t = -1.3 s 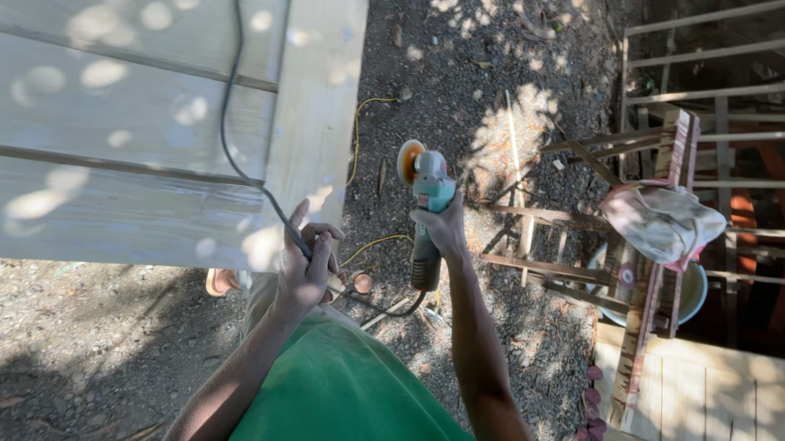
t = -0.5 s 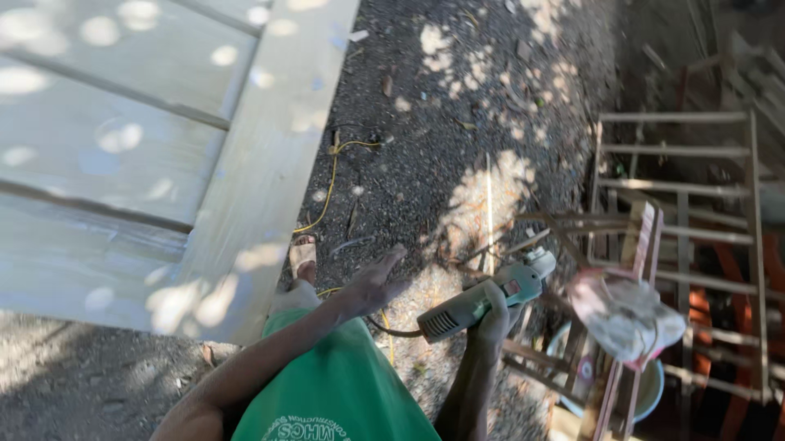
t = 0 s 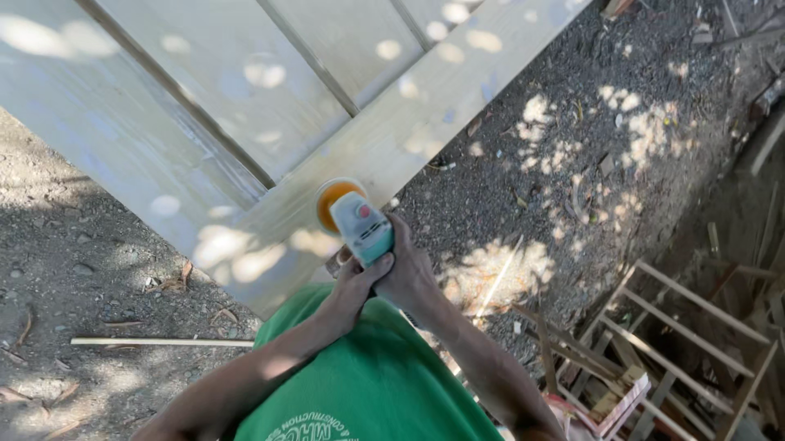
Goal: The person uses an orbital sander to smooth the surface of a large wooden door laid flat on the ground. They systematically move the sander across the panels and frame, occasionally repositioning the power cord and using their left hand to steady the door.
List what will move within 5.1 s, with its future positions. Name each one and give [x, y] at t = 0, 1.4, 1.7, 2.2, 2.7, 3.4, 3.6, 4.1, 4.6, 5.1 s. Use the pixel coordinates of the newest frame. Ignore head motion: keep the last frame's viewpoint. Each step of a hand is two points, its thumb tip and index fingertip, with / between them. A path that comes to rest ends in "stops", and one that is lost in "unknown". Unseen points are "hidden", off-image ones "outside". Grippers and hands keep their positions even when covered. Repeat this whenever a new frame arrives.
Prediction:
teal and grey sander with orange disc: [365, 235] [281, 240] [307, 217] [279, 255] [290, 276] [299, 290] [251, 260] [341, 253] [368, 237] [413, 210]
left hand: [386, 259]/[391, 247] [317, 252]/[329, 241] [335, 232]/[342, 215] [311, 273]/[316, 251] [326, 294]/[328, 271] [335, 288]/[338, 270] [289, 267]/[294, 245] [377, 272]/[388, 257] [394, 262]/[402, 248] [433, 236]/[443, 227]
right hand: [367, 263]/[392, 213] [320, 258]/[289, 209] [334, 246]/[318, 193] [302, 282]/[288, 230] [316, 297]/[298, 248] [310, 318]/[279, 274] [273, 285]/[243, 243] [354, 284]/[347, 233] [376, 268]/[381, 218] [422, 240]/[437, 192]

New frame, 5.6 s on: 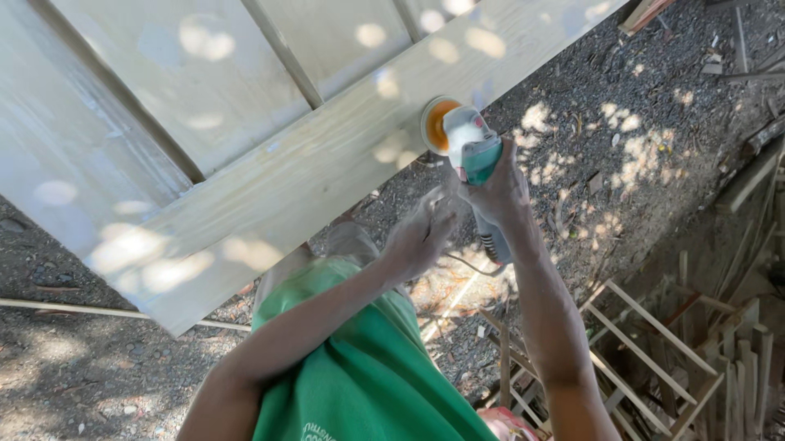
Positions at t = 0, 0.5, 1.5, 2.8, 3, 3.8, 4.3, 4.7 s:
teal and grey sander with orange disc: [473, 153] [472, 137] [276, 204] [488, 68] [490, 69] [553, 19] outside [598, 22]
black power cord: [469, 263] [418, 236] hidden [491, 146] [496, 159] [537, 138] [554, 115] [536, 134]
left hand: [448, 218]/[437, 195] [257, 237]/[220, 202] [189, 248]/[133, 214] [380, 148]/[342, 102] [387, 143]/[350, 97] [425, 124]/[402, 77] [424, 128]/[394, 85] [424, 141]/[382, 96]
right hand: [458, 183]/[499, 137] [461, 172]/[495, 131] [298, 233]/[303, 179] [489, 100]/[511, 54] [492, 101]/[516, 49] [548, 50]/[579, 6] [588, 11]/outside [589, 53]/[621, 14]

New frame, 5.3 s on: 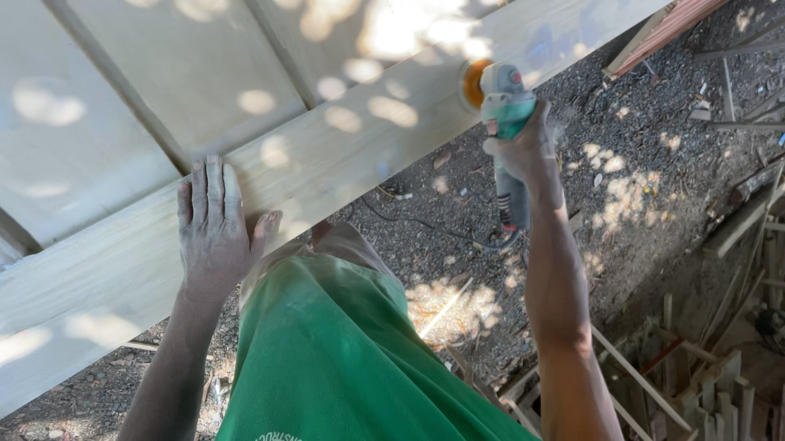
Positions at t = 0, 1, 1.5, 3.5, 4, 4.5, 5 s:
teal and grey sander with orange disc: [507, 113] [406, 197] [570, 90] [582, 66] [589, 40] [674, 13] [633, 29]
black power cord: [423, 223] [389, 299] [509, 214] [556, 146] [585, 124] [612, 102] [607, 94]
left hand: [272, 218]/[225, 172] [206, 269]/[144, 224] [353, 203]/[309, 159] [318, 159]/[286, 159] unknown
right hand: [490, 152]/[532, 113] [404, 237]/[431, 191] [560, 111]/[589, 84] [583, 96]/[603, 60] [596, 61]/[614, 23] [657, 39]/[689, 5] [628, 50]/[660, 12]

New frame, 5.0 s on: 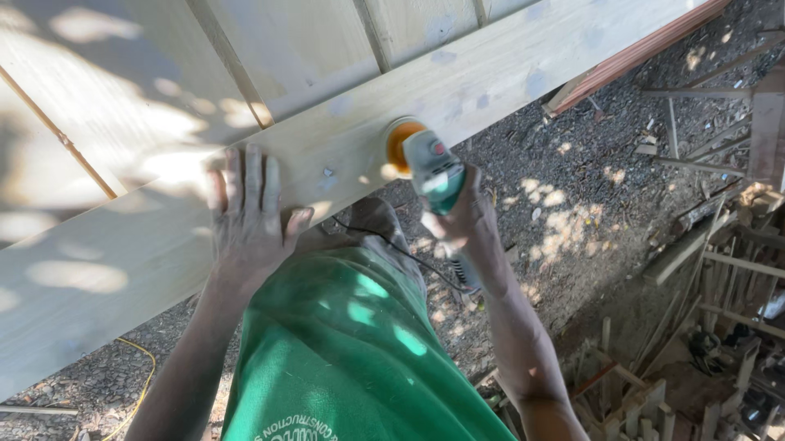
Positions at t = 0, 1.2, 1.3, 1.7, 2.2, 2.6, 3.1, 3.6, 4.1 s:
teal and grey sander with orange disc: [438, 178] [309, 170] [345, 148] [456, 106] [556, 61] [622, 35] [681, 25] [541, 55] [553, 111]
black power cord: [405, 252] [371, 236] [367, 234] [443, 219] [492, 178] [537, 150] [561, 137] [538, 135] [539, 156]
left hand: [309, 210]/[270, 159] [241, 215]/[184, 176] [246, 214]/[187, 173] [309, 190]/[266, 137] [420, 135]/[401, 78] [489, 101]/[480, 41] [548, 101]/[542, 48] [458, 110]/[457, 68] [444, 121]/[430, 72]
right hand: [433, 201]/[465, 164] [332, 189]/[342, 152] [355, 170]/[372, 130] [450, 142]/[487, 91] [540, 93]/[579, 56] [602, 64]/[643, 34] [656, 48]/[696, 27] [539, 80]/[570, 45] [552, 131]/[575, 105]

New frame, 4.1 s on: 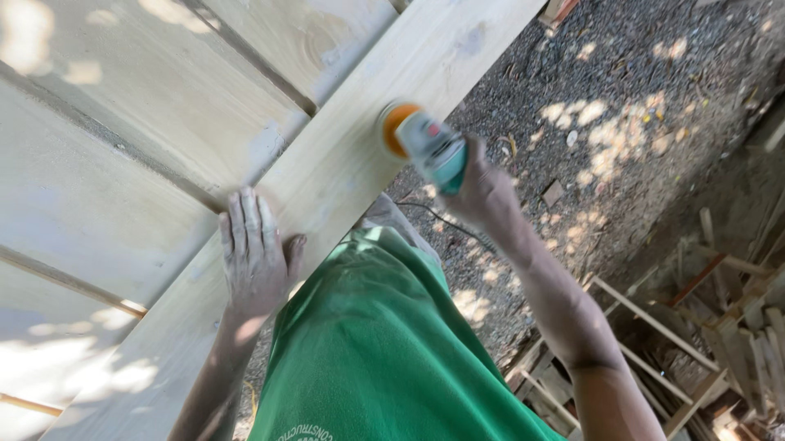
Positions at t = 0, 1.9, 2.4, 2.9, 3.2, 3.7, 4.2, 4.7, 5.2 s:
teal and grey sander with orange disc: [437, 154] hidden outside outside [506, 13] [330, 199] [372, 156] [423, 117] [335, 204]
left hand: [301, 236]/[258, 199] [374, 197]/[325, 145] [465, 118]/[431, 60] [461, 131]/[421, 105] [451, 134]/[428, 114] [358, 194]/[361, 169] [403, 159]/[414, 141] [445, 136]/[454, 125] [358, 200]/[370, 178]

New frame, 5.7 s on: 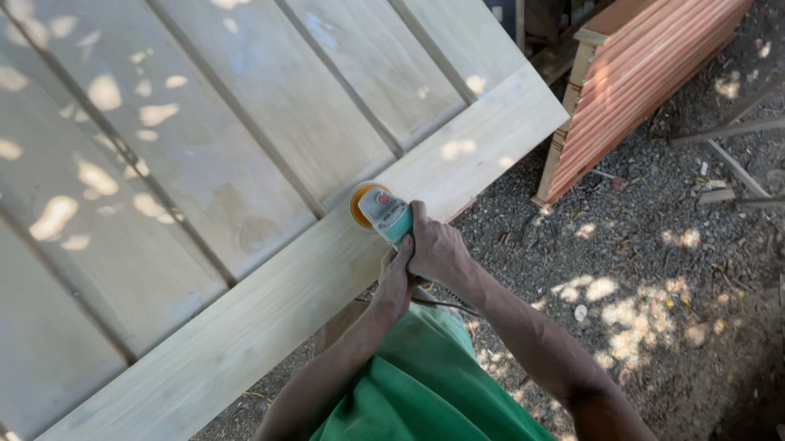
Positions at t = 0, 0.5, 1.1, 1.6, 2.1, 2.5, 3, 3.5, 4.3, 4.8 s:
teal and grey sander with orange disc: [390, 218] [549, 163] [549, 162] [584, 137] [561, 186] [577, 189] [568, 174] [490, 158] [497, 143] [477, 151]
black power cord: [442, 305] [545, 267] [555, 260] [554, 252] [567, 276] [557, 279] [528, 266] [485, 260] [494, 253] [484, 253]
left hand: [407, 238]/[422, 234] [561, 182]/[564, 194] [564, 177]/[557, 182] [592, 147]/[584, 159] [570, 208]/[570, 216] [545, 216]/[546, 198] [435, 264]/[410, 223] [373, 276]/[325, 251] [279, 317]/[224, 311] [279, 326]/[225, 322]
right hand: [411, 246]/[416, 209] [552, 191]/[572, 169] [560, 181]/[575, 165] [585, 156]/[609, 143] [572, 202]/[589, 187] [575, 214]/[603, 191] [563, 198]/[591, 165] [485, 185]/[504, 146] [493, 174]/[513, 132] [474, 179]/[492, 140]

